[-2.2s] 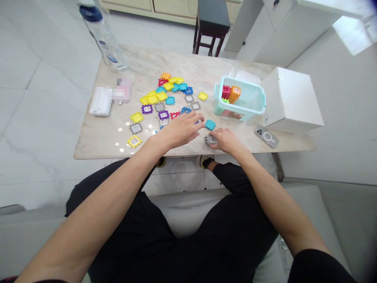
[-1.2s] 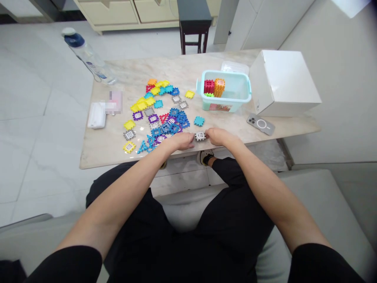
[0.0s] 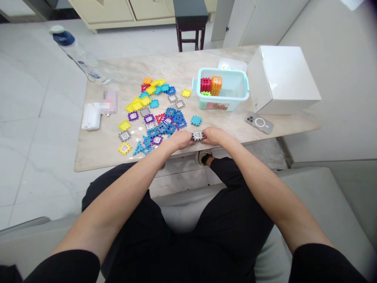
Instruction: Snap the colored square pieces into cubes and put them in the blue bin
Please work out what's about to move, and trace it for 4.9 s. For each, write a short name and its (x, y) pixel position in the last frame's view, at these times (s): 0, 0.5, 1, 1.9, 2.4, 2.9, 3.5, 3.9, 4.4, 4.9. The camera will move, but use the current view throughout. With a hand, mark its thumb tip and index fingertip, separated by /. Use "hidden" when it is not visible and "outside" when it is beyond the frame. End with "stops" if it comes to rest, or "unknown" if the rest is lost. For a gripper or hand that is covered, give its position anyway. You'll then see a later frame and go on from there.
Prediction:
stack of gray square pieces: (197, 136) (197, 136) (198, 136) (198, 136) (196, 131) (183, 120) (183, 123) (181, 123) (180, 128) (180, 129)
left hand: (194, 143)/(190, 141) (194, 142)/(189, 141) (194, 144)/(188, 141) (180, 139)/(175, 133) (170, 137)/(167, 133) (190, 129)/(188, 112) (191, 132)/(187, 114) (190, 133)/(189, 116) (190, 140)/(190, 117) (189, 137)/(191, 120)
right hand: (202, 141)/(204, 138) (202, 141)/(203, 137) (204, 144)/(207, 138) (198, 141)/(197, 133) (192, 137)/(199, 134) (174, 116)/(179, 120) (177, 112)/(178, 117) (174, 123)/(175, 123) (174, 121)/(175, 125) (170, 134)/(173, 130)

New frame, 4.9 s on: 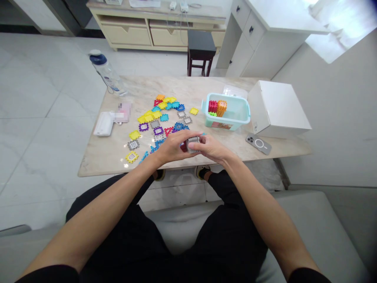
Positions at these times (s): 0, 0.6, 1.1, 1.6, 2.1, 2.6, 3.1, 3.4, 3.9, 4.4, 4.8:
stack of gray square pieces: (193, 144) (190, 143) (189, 145) (192, 145) (192, 143) (201, 146) (202, 149) (202, 149) (199, 153) stops
gray square piece with white center: (133, 145) (133, 145) (133, 145) (133, 145) (133, 145) (133, 145) (133, 145) (133, 145) (133, 145) (136, 147) (147, 140)
left hand: (199, 151)/(202, 137) (199, 153)/(201, 133) (198, 152)/(201, 136) (200, 152)/(202, 137) (198, 152)/(203, 131) (177, 140)/(180, 127) (171, 136)/(175, 128) (160, 132)/(164, 122) (136, 135)/(138, 131) (137, 152)/(135, 144) (139, 146)/(139, 144)
right hand: (186, 148)/(186, 144) (192, 140)/(189, 144) (191, 142)/(187, 144) (184, 148)/(185, 149) unknown

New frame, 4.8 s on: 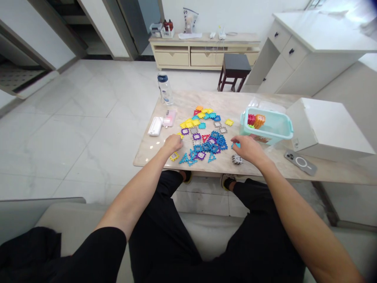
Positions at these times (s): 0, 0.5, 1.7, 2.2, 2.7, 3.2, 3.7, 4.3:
gray square piece with white center: (191, 141) (217, 131) (234, 136) (230, 138) stops
left hand: (181, 145)/(181, 144) (218, 131)/(215, 127) (229, 136)/(229, 131) (229, 137)/(225, 137) (235, 136)/(230, 138) (232, 139)/(226, 139) (230, 137)/(228, 140) (236, 139)/(229, 141)
right hand: (235, 145)/(231, 142) (225, 141)/(225, 126) (235, 135)/(231, 137) (229, 137)/(231, 136) (234, 139)/(233, 138) (227, 146)/(225, 140) (227, 147)/(226, 135) (227, 147)/(228, 134)

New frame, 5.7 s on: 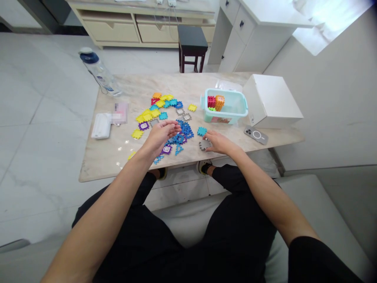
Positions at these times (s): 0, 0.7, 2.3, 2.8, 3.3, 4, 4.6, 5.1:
gray square piece with white center: (187, 117) (187, 117) (187, 117) (184, 119) (174, 121) (178, 122) (177, 117) (177, 118)
left hand: (176, 127)/(178, 124) (177, 126)/(177, 124) (150, 118)/(150, 113) (133, 103)/(131, 104) (129, 100)/(127, 100) (120, 104)/(122, 101) (123, 104)/(121, 101) (120, 102)/(118, 103)
right hand: (207, 150)/(203, 141) (206, 150)/(204, 140) (190, 146)/(190, 145) (185, 126)/(187, 122) (176, 124)/(175, 122) (183, 128)/(181, 120) (182, 117)/(179, 116) (181, 118)/(180, 116)

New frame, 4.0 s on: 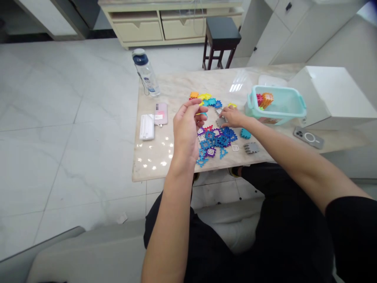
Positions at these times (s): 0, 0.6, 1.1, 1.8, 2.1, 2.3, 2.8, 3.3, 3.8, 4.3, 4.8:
gray square piece with white center: (221, 120) (223, 116) (220, 116) (226, 118) (229, 107) (228, 117) (221, 116) (250, 123) (288, 120) (275, 137) (266, 142)
left hand: (201, 103)/(199, 99) (206, 103)/(202, 100) (203, 101)/(199, 102) (208, 103)/(205, 103) (213, 108)/(212, 111) (228, 108)/(223, 120) (219, 115)/(207, 115) (243, 124)/(229, 125) (260, 124)/(249, 125) (259, 122)/(251, 121) (253, 117)/(245, 118)
right hand: (222, 126)/(220, 118) (225, 115)/(220, 114) (221, 116)/(219, 114) (228, 123)/(225, 116) (234, 109)/(226, 108) (227, 128)/(217, 130) (220, 128)/(219, 107) (233, 134)/(231, 115) (258, 133)/(256, 119) (258, 147)/(252, 138) (253, 151)/(247, 140)

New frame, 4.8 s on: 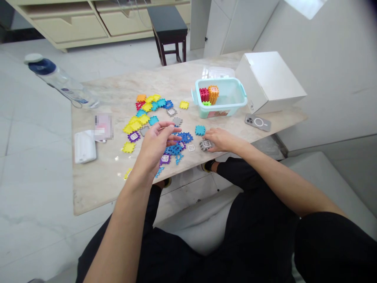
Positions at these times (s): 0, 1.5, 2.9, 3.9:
stack of gray square pieces: (206, 145) (209, 142) (204, 147) (193, 138)
light blue plastic bin: (220, 97) (233, 111) (230, 119) (230, 119)
left hand: (177, 126)/(174, 126) (189, 122)/(182, 122) (127, 119)/(127, 119) (190, 135)/(195, 138)
right hand: (209, 150)/(202, 140) (218, 137)/(215, 131) (205, 145)/(202, 145) (188, 147)/(183, 131)

